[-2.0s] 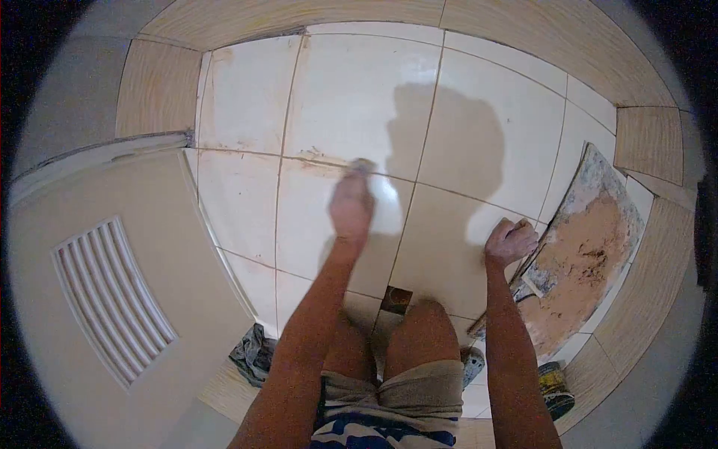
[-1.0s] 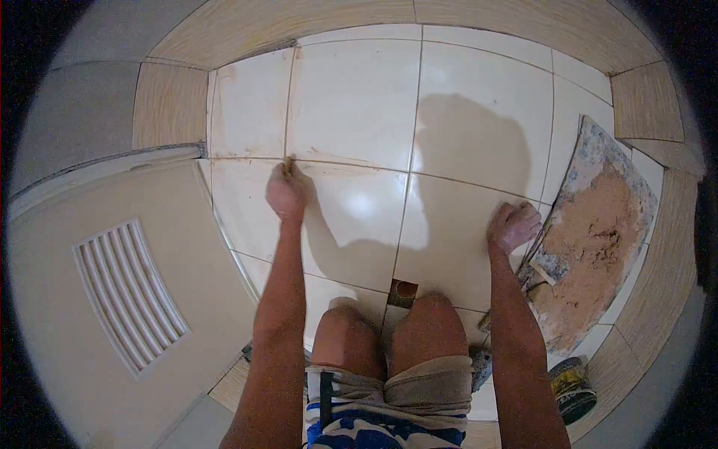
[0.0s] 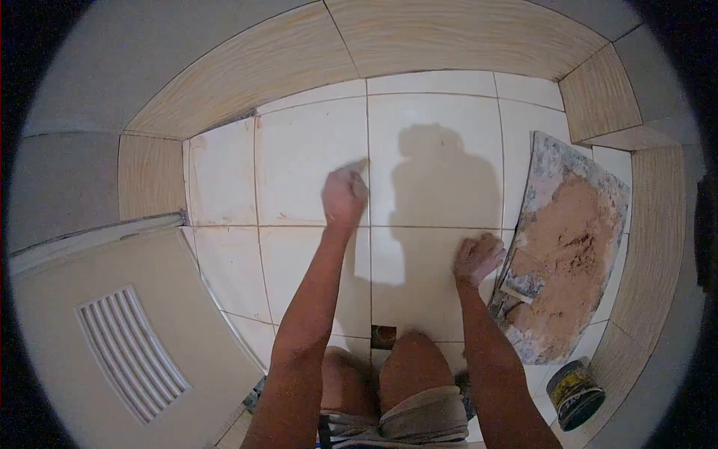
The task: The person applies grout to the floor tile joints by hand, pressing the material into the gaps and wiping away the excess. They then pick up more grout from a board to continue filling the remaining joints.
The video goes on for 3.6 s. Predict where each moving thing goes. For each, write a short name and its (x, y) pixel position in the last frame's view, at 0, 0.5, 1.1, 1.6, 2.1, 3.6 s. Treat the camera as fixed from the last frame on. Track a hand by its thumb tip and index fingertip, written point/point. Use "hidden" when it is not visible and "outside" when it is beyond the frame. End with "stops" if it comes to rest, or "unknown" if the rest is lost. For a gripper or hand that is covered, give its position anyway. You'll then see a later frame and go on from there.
small grout-covered rubber spreader: (359, 166) (364, 107) (378, 159) (372, 153) (368, 143) (255, 106)
left hand: (352, 173)/(352, 160) (376, 130)/(374, 118) (370, 164)/(380, 149) (363, 164)/(376, 152) (355, 150)/(366, 141) (254, 115)/(252, 106)

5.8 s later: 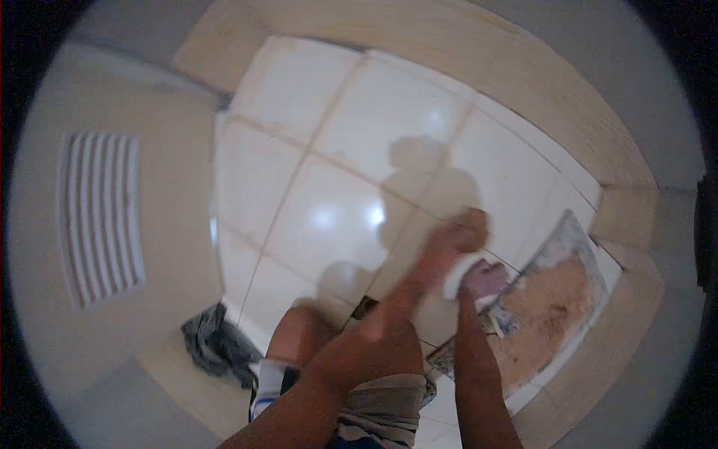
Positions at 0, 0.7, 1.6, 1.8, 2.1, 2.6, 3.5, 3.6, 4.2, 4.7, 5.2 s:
small grout-covered rubber spreader: (476, 222) (380, 74) (402, 62) (381, 58) (382, 51) (392, 54) (425, 72) (451, 91) (423, 74) (446, 77) (435, 78)
left hand: (474, 243)/(479, 238) (374, 75)/(374, 73) (392, 71)/(400, 64) (381, 67)/(384, 57) (383, 58)/(388, 51) (395, 67)/(400, 57) (420, 81)/(423, 76) (439, 98)/(442, 94) (414, 80)/(421, 74) (440, 84)/(447, 78) (432, 86)/(433, 77)
right hand: (488, 261)/(496, 265) (475, 187)/(487, 185) (477, 187)/(486, 183) (475, 189)/(487, 184) (475, 189)/(488, 184) (478, 183)/(486, 184) unknown

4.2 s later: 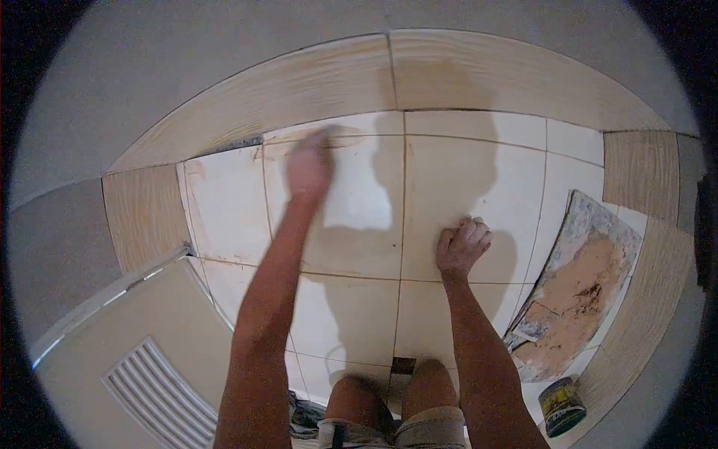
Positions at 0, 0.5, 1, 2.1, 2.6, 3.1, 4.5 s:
small grout-covered rubber spreader: (329, 134) (355, 125) (345, 130) (364, 127) (403, 124) (311, 138) (290, 147)
left hand: (324, 149)/(327, 135) (352, 141)/(357, 125) (346, 144)/(342, 129) (364, 141)/(369, 126) (393, 143)/(406, 125) (319, 152)/(313, 141) (284, 152)/(287, 147)

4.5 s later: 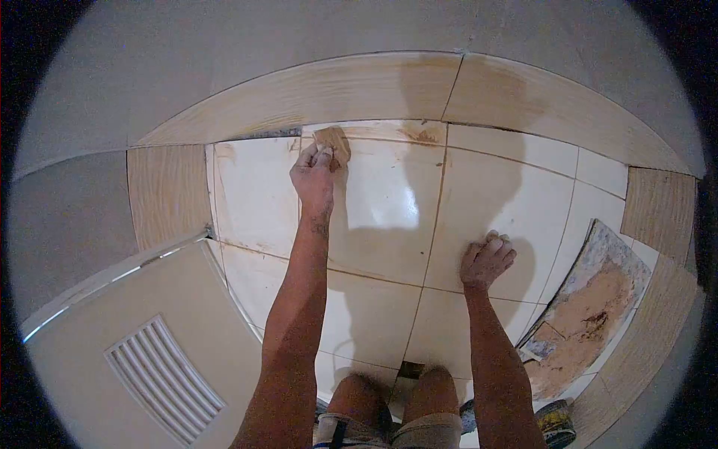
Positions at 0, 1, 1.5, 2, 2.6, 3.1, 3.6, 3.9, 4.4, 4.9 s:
small grout-covered rubber spreader: (332, 144) (355, 132) (446, 133) (273, 140) (327, 135) (366, 134) (438, 127) (465, 134) (566, 306) (542, 347)
left hand: (327, 147)/(329, 143) (358, 150)/(360, 128) (442, 147)/(449, 129) (266, 143)/(268, 140) (328, 145)/(325, 142) (370, 145)/(368, 141) (435, 137)/(432, 128) (467, 140)/(465, 128) (565, 302)/(558, 295) (539, 359)/(533, 350)
right hand: (478, 245)/(494, 232) (481, 245)/(495, 234) (480, 242)/(491, 235) (479, 243)/(494, 233) (478, 244)/(494, 233) (481, 245)/(493, 235) (477, 246)/(493, 237) (476, 245)/(493, 236) (483, 249)/(495, 243) (450, 313)/(456, 305)

